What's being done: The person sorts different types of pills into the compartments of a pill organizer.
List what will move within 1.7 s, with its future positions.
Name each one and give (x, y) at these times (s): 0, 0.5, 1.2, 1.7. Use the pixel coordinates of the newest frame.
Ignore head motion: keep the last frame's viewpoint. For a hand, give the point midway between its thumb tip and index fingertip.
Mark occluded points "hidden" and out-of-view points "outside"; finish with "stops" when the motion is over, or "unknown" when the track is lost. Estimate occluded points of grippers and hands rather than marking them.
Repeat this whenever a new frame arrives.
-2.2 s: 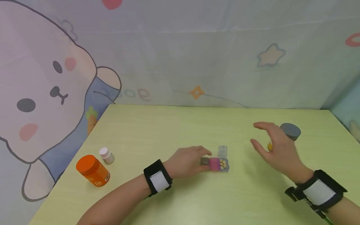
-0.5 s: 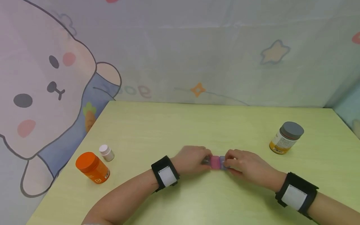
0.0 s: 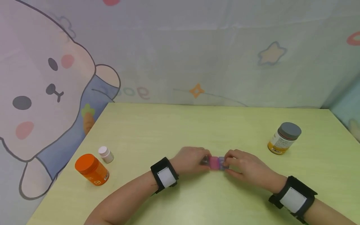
right hand: (227, 165) (215, 161) (213, 159) (214, 157)

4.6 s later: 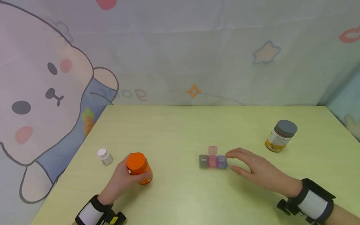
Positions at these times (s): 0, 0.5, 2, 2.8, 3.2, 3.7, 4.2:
orange pill bottle: (141, 171) (185, 183) (220, 189) stops
orange bottle cap: (136, 162) (185, 172) (222, 179) stops
left hand: (154, 162) (197, 175) (227, 185) stops
right hand: (230, 159) (227, 162) (222, 170) (226, 173) (216, 171) (229, 167) (231, 174)

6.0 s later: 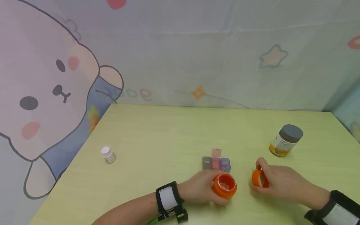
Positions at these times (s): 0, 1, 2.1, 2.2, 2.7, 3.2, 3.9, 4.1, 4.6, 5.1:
orange pill bottle: (224, 189) (223, 192) (237, 173) (239, 167) (232, 161) (230, 159) (226, 160) (224, 160) (225, 160) (234, 158)
orange bottle cap: (259, 179) (259, 186) stops
left hand: (231, 187) (215, 173) (212, 161) stops
right hand: (252, 174) (241, 172) (229, 164) (230, 161) (228, 156) (231, 156) (230, 152) (229, 150) (230, 150) (233, 155)

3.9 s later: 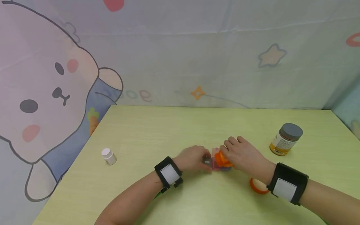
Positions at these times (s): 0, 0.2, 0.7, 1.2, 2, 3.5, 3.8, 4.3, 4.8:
orange pill bottle: (226, 159) (225, 160) (225, 159) (235, 158) (233, 183) (223, 192) stops
orange bottle cap: (259, 185) (259, 185) (259, 185) (259, 185) hidden (256, 185) (252, 173) (237, 166) (227, 180)
left hand: (213, 161) (213, 161) (213, 161) (213, 160) (213, 160) (229, 187) stops
right hand: (230, 152) (229, 149) (230, 150) (233, 155) (228, 175) (250, 182) (242, 170) (236, 163) (230, 175)

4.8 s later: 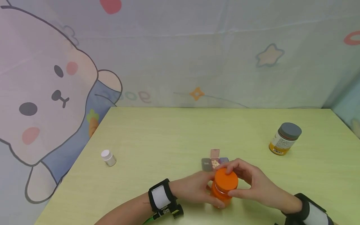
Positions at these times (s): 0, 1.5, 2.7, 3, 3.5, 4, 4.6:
orange pill bottle: (222, 193) (223, 193) (223, 194) (223, 194) (223, 193) (223, 193) (232, 191)
orange bottle cap: (226, 179) (224, 185) (225, 184) (224, 185) (224, 184) (224, 184) (236, 182)
left hand: (228, 187) (229, 188) (229, 187) (229, 188) (228, 188) (228, 187) (221, 183)
right hand: (230, 175) (235, 174) (234, 178) (236, 175) (220, 174) (217, 177) (227, 177)

